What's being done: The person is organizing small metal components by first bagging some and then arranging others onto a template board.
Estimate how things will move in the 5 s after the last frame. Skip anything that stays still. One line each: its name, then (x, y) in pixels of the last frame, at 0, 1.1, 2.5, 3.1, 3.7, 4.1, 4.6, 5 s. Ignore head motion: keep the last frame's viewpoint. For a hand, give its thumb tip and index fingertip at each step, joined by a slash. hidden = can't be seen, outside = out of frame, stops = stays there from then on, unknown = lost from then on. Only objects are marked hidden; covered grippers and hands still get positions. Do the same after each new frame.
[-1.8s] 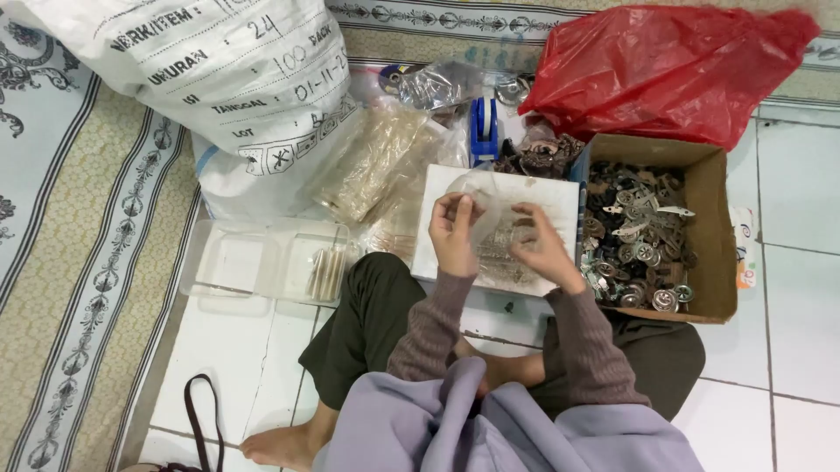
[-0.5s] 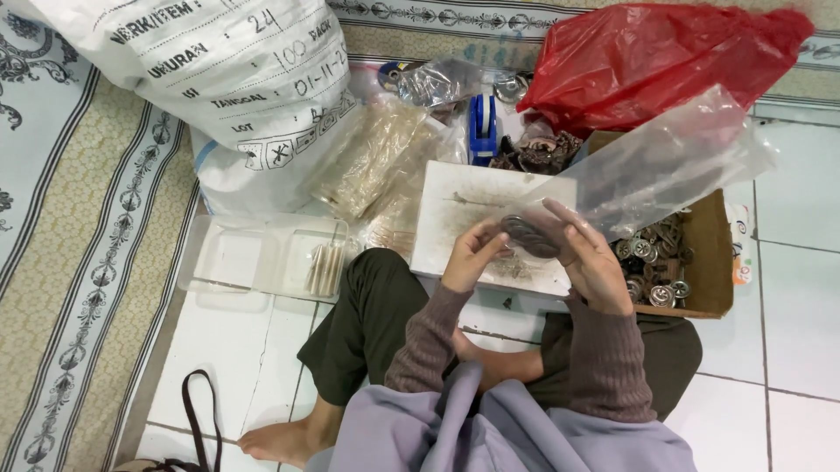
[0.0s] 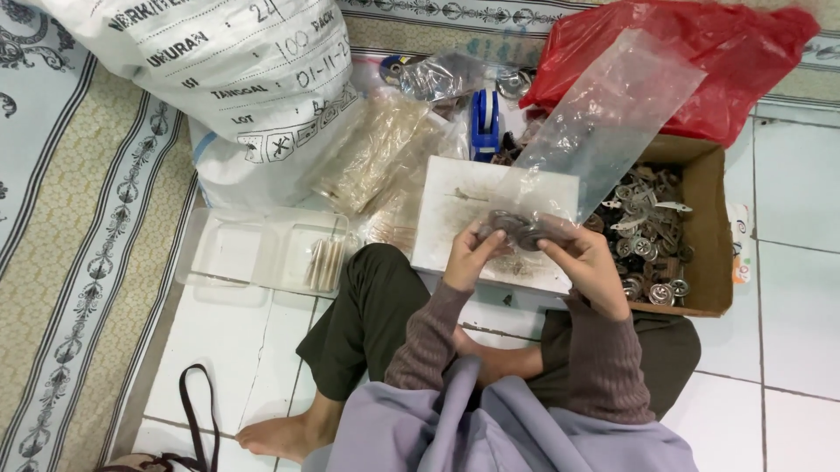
clear plastic bag of metal parts: (584, 155) (519, 230) (518, 245) (522, 247) (519, 250) (520, 251) (516, 241) (511, 242)
left hand: (501, 234)/(502, 222) (511, 239)/(511, 232) (499, 233)/(497, 225) (495, 229)/(494, 222) (489, 236)/(493, 243) (494, 243)/(499, 240) (493, 221)/(495, 207) (480, 223)/(489, 222)
right hand: (542, 245)/(538, 219) (542, 241)/(533, 230) (554, 234)/(553, 227) (557, 238)/(557, 232) (564, 235)/(558, 241) (552, 244)/(551, 243) (549, 227)/(550, 221) (552, 223)/(544, 224)

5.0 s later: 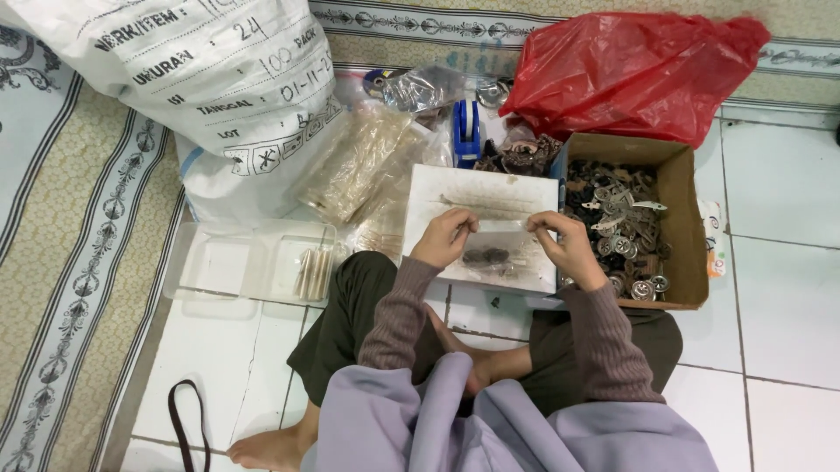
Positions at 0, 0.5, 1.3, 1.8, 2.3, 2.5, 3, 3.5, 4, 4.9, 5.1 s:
left hand: (466, 228)/(475, 228) (472, 228)/(474, 216) (475, 236)/(470, 234) (469, 235)/(470, 233) (487, 247)/(473, 245) (479, 243)/(473, 237) (467, 241)/(473, 242) (474, 241)/(473, 214) (464, 246)/(469, 246) (483, 237)/(483, 228) (464, 219)/(491, 222)
right hand: (536, 227)/(529, 228) (527, 229)/(527, 218) (517, 235)/(519, 221) (518, 242)/(510, 243) (516, 244)/(510, 221) (517, 248)/(515, 241) (522, 248)/(507, 243) (515, 244)/(509, 228) (517, 247)/(510, 247) (520, 242)/(531, 246) (521, 215)/(539, 226)

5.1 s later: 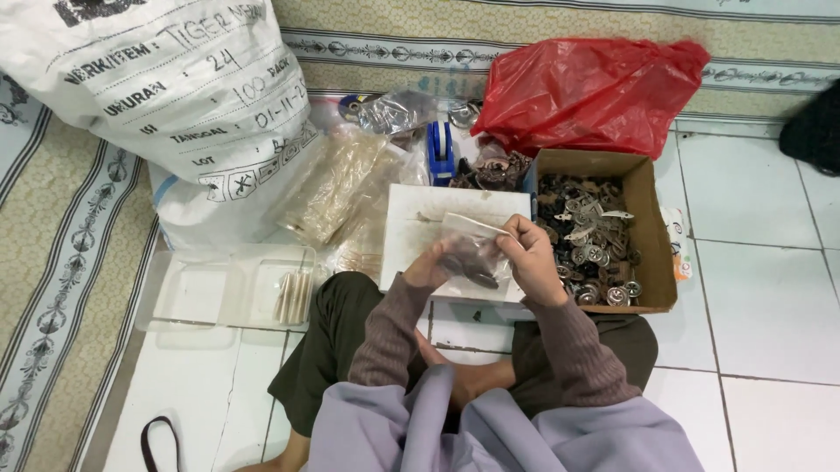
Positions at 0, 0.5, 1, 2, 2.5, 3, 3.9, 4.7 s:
clear plastic bag of metal parts: (475, 252) (462, 263) (472, 262) (471, 266) (474, 261) (474, 244) (418, 229) (426, 236)
left hand: (438, 242)/(464, 244) (451, 227)/(468, 244) (452, 236)/(463, 249) (438, 233)/(467, 244) (458, 244)/(471, 246) (458, 241)/(463, 234) (412, 223)/(408, 224) (423, 237)/(422, 236)
right hand: (491, 236)/(509, 246) (496, 238)/(502, 259) (500, 261)/(500, 230) (499, 250)/(481, 251) (497, 251)/(489, 235) (499, 240)/(492, 237) (476, 187)/(480, 184) (454, 169)/(456, 170)

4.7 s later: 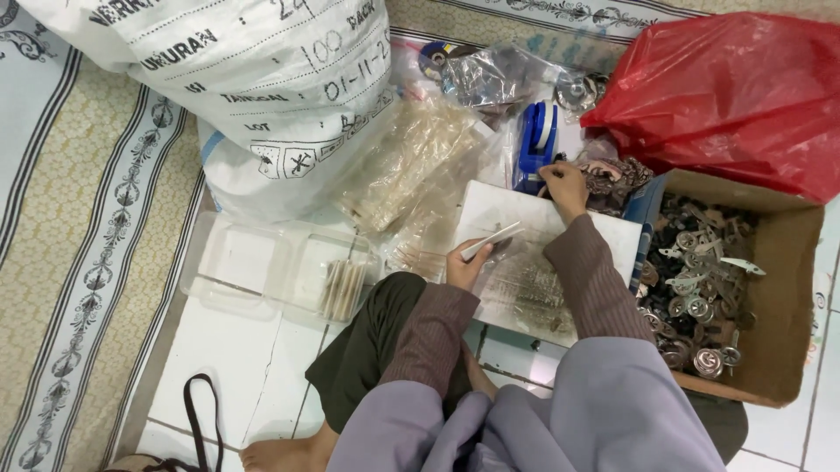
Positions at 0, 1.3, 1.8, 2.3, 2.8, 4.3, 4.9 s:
clear plastic bag of metal parts: (493, 245) (493, 247) (479, 242) (484, 253) (530, 330) (551, 364) (559, 362)
left hand: (490, 247)/(489, 243) (489, 249)/(489, 243) (474, 239)/(472, 233) (479, 248)/(473, 236) (523, 314)/(530, 299) (517, 339)/(549, 343) (562, 372)/(549, 342)
right hand: (542, 165)/(543, 165) (538, 191)/(542, 195) (572, 201)/(568, 201) (595, 268)/(587, 267) (546, 334)/(544, 321) (554, 356)/(597, 300) (554, 353)/(558, 350)

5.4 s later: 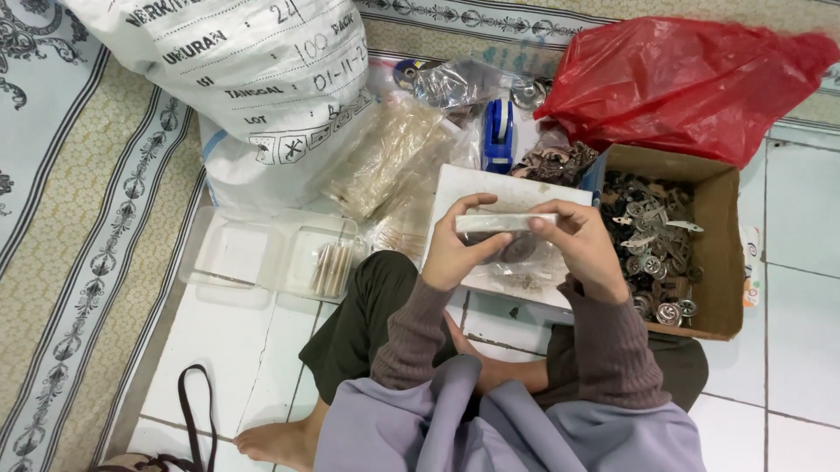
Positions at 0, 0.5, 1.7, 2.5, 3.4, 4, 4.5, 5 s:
clear plastic bag of metal parts: (508, 239) (513, 237) (393, 232) (280, 263) (302, 260) stops
left hand: (516, 243)/(498, 201) (501, 222)/(501, 215) (390, 237)/(389, 225) (293, 272)/(290, 273) (313, 268)/(312, 268) (301, 254)/(310, 258) (310, 257)/(310, 252) (328, 271)/(313, 265)
right hand: (523, 221)/(520, 220) (548, 202)/(533, 208) (419, 229)/(415, 207) (305, 243)/(295, 243) (330, 248)/(316, 233) (330, 262)/(323, 262) (327, 261)/(322, 260) (349, 250)/(339, 237)

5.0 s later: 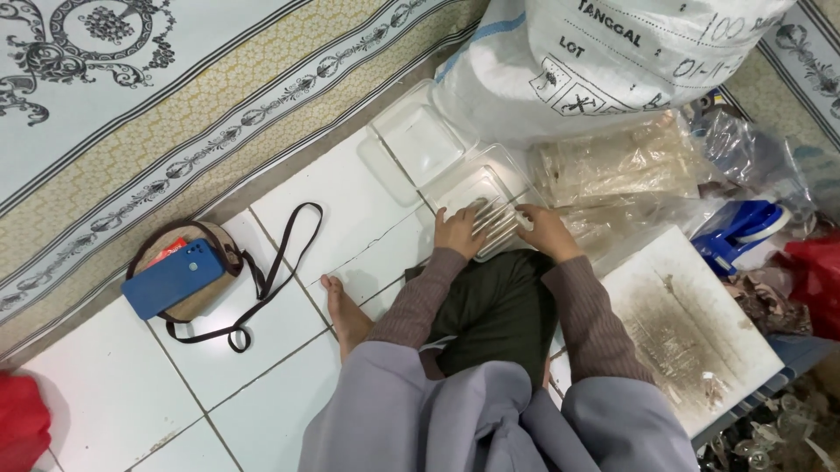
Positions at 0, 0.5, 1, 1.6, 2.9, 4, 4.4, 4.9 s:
clear plastic bag of metal parts: (487, 214) (483, 213) (484, 212) (471, 236) stops
brown patterned cloth: (770, 304) (770, 304) (770, 304) (770, 304) (738, 307) (735, 374) (689, 432) (674, 419)
left hand: (483, 229)/(473, 211) (486, 228)/(470, 211) (481, 224)/(472, 211) (474, 237)/(466, 219) (730, 338)/(730, 319) (800, 438)/(821, 408) outside (729, 434)/(733, 439)
right hand: (518, 228)/(516, 208) (513, 224)/(515, 206) (516, 215)/(514, 198) (506, 214)/(504, 195) (765, 341)/(759, 335) (826, 447)/outside outside outside

